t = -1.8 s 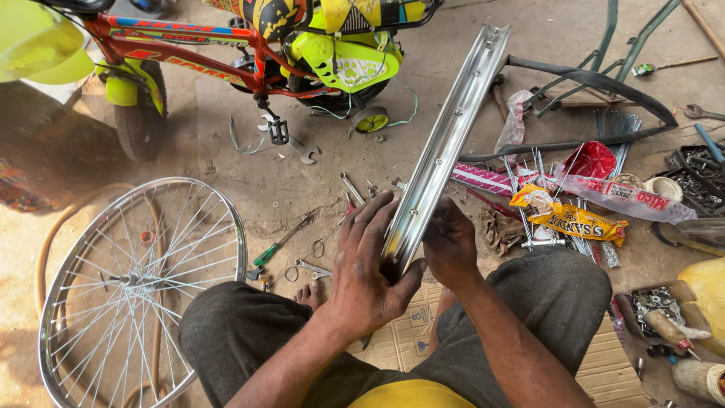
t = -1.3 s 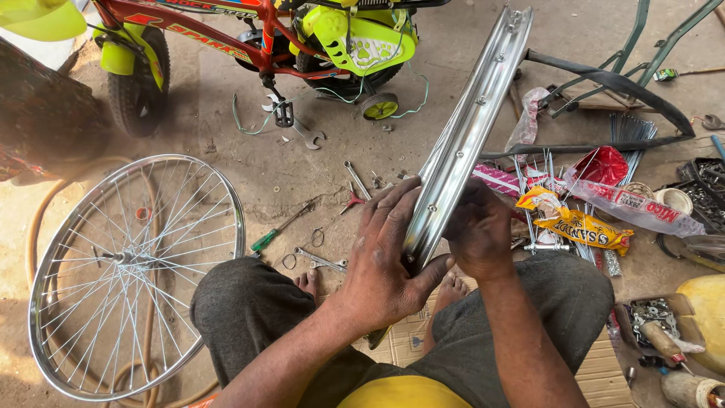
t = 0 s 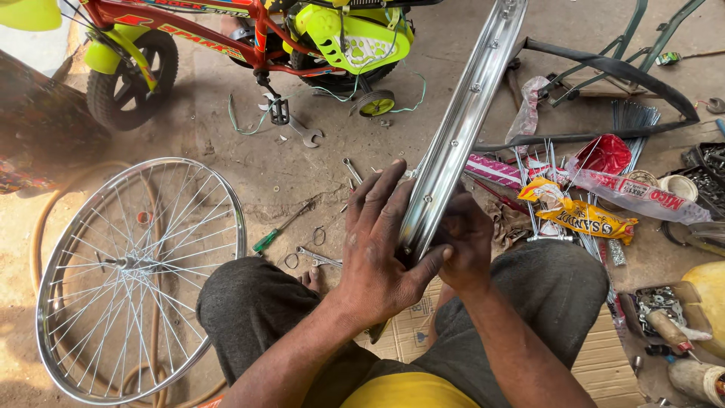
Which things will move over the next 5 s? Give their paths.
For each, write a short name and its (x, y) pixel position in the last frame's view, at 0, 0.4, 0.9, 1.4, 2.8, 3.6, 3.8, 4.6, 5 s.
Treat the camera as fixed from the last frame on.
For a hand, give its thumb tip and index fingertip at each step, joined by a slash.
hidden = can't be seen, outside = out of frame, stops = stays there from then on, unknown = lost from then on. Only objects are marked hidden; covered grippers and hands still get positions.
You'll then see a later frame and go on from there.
left hand: (447, 254)/(410, 179) (447, 257)/(413, 185) (452, 266)/(414, 193) (450, 265)/(414, 190) (445, 268)/(412, 190) (429, 255)/(405, 184) (430, 252)/(402, 176) (448, 264)/(407, 183) (449, 264)/(408, 186)
right hand: (436, 221)/(438, 211) (434, 218)/(425, 194) (428, 218)/(422, 193) (415, 225)/(411, 203) (423, 236)/(428, 225) (430, 207)/(432, 191) (422, 213)/(415, 194) (410, 226)/(419, 198) (425, 242)/(426, 218)

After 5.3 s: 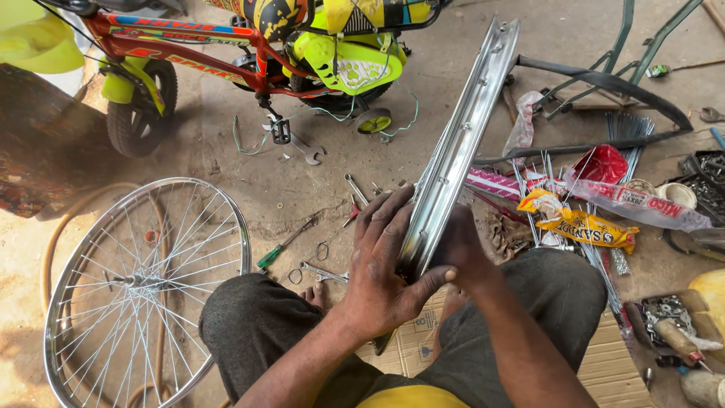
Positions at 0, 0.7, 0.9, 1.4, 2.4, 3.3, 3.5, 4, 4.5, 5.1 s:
chrome spoked bicycle wheel: (453, 154) (459, 157) (458, 159) (457, 160) (433, 131) (451, 145) (450, 147) (439, 147) (430, 143) (424, 141)
left hand: (456, 278)/(416, 201) (450, 282)/(417, 205) (452, 284)/(417, 206) (454, 283)/(415, 202) (402, 246)/(386, 188) (421, 248)/(401, 184) (423, 250)/(400, 180) (435, 257)/(401, 185) (435, 255)/(394, 182) (434, 255)/(391, 182)
right hand: (413, 241)/(412, 221) (428, 237)/(430, 209) (410, 243)/(414, 229) (425, 229)/(436, 204) (419, 199)/(429, 188) (427, 197)/(428, 194) (417, 216)/(410, 201) (390, 232)/(393, 214) (392, 237)/(390, 210) (403, 233)/(396, 195)

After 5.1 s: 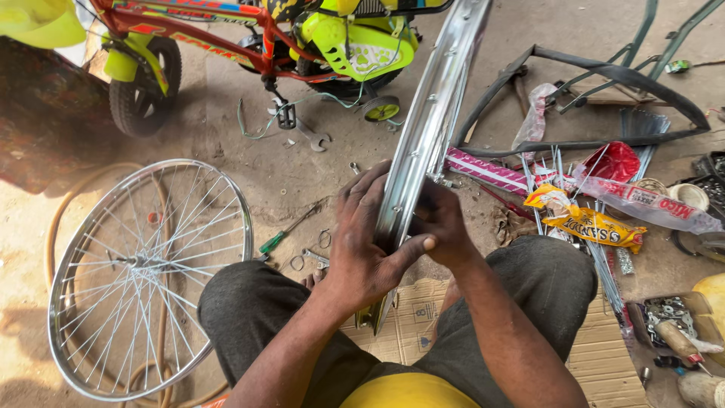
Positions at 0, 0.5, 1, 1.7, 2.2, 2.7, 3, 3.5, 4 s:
chrome spoked bicycle wheel: (427, 129) (436, 131) (425, 132) (426, 130) (438, 135) (437, 138) (440, 137) (443, 123) (446, 129)
left hand: (434, 246)/(392, 170) (437, 249)/(397, 173) (438, 251)/(393, 176) (434, 248)/(394, 174) (439, 256)/(397, 179) (443, 256)/(403, 181) (435, 257)/(403, 187) (424, 256)/(399, 204) (436, 248)/(399, 178)
right hand: (404, 223)/(398, 185) (405, 219)/(408, 191) (409, 230)/(414, 202) (418, 233)/(411, 214) (424, 242)/(414, 211) (405, 227)/(405, 204) (428, 216)/(439, 203) (431, 209)/(437, 195) (428, 221)/(432, 198)

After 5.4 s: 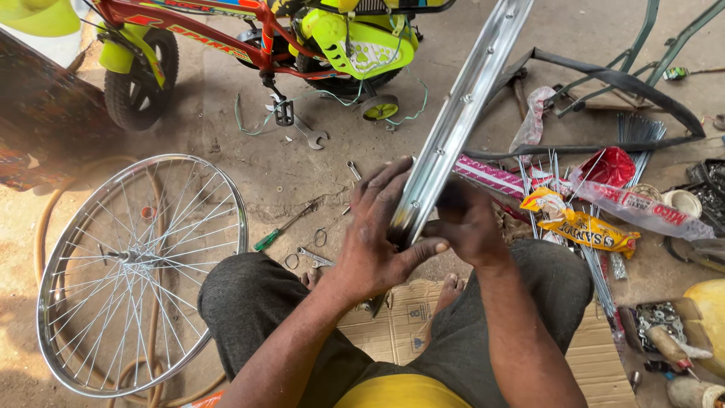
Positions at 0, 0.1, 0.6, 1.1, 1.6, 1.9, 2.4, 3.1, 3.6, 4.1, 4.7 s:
chrome spoked bicycle wheel: (453, 129) (459, 128) (458, 125) (453, 123) (450, 121) (440, 141) (446, 133) (446, 127) (450, 128) (456, 130) (456, 136)
left hand: (446, 252)/(411, 170) (449, 255)/(414, 173) (450, 253)/(413, 171) (447, 252)/(412, 173) (444, 248)/(408, 171) (447, 253)/(409, 178) (447, 258)/(409, 182) (444, 255)/(409, 179) (441, 259)/(407, 177) (446, 265)/(413, 179) (445, 273)/(417, 186)
right hand: (427, 223)/(428, 201) (427, 217)/(431, 193) (423, 216)/(432, 195) (419, 223)/(428, 198) (428, 226)/(429, 198) (413, 223)/(407, 200) (400, 217)/(410, 203) (397, 214)/(411, 199) (426, 244)/(421, 226) (421, 236)/(413, 204) (431, 241)/(418, 211)

